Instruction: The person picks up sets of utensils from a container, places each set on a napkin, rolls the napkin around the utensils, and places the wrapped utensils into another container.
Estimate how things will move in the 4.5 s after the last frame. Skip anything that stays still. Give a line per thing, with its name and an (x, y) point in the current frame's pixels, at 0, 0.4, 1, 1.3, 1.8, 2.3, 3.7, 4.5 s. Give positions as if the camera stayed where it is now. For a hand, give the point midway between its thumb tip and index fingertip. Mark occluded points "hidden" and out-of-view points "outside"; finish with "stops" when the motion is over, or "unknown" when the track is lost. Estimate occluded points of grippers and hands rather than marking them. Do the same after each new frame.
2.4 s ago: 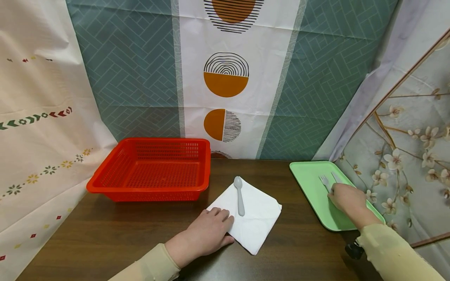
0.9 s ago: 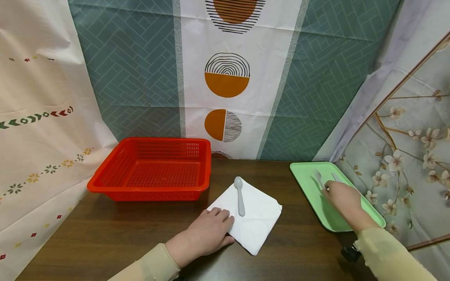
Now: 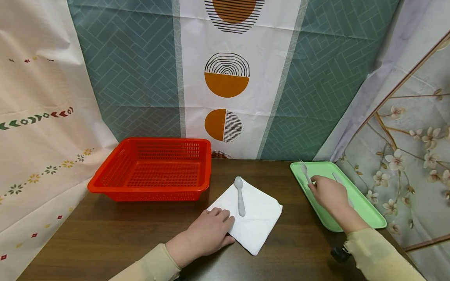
gray plastic fork: (309, 180) (300, 179) (292, 178) (285, 178) (278, 180) (269, 180) (254, 191) (250, 194)
right hand: (308, 184) (299, 182) (290, 182) (284, 182) (277, 183) (268, 185) (253, 195) (249, 194)

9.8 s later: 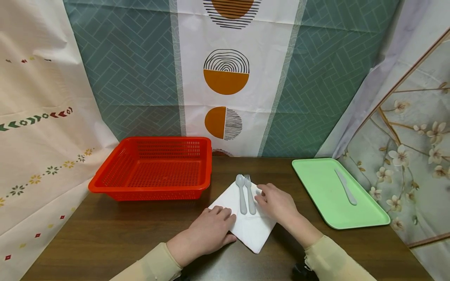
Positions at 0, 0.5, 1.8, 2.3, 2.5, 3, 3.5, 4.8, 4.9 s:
right hand: (255, 194) (265, 192) (294, 185) (303, 184) (307, 184) (315, 183) (324, 185) (337, 187) (338, 187)

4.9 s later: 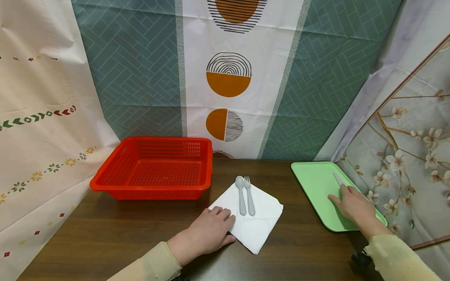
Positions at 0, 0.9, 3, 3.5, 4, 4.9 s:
gray plastic knife: (341, 185) (342, 189) (343, 188) (341, 188) (340, 189) (326, 182)
right hand: (336, 190) (344, 192) (348, 194) unknown

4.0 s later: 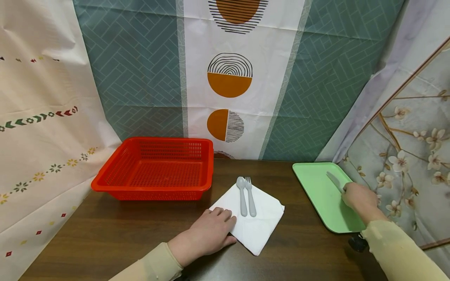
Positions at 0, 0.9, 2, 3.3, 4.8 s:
gray plastic knife: (342, 190) (327, 183) (310, 179) (294, 179) (274, 186)
right hand: (347, 195) (329, 185) (311, 183) (293, 184) (274, 192)

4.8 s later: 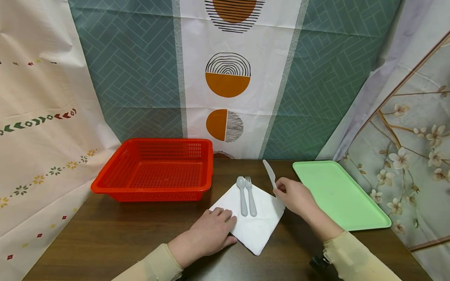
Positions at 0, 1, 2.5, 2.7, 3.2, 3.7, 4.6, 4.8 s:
gray plastic knife: (274, 185) (263, 190) (258, 195) stops
right hand: (274, 191) (262, 196) (257, 197) (256, 197) (257, 199) (256, 199) (260, 202) (261, 206)

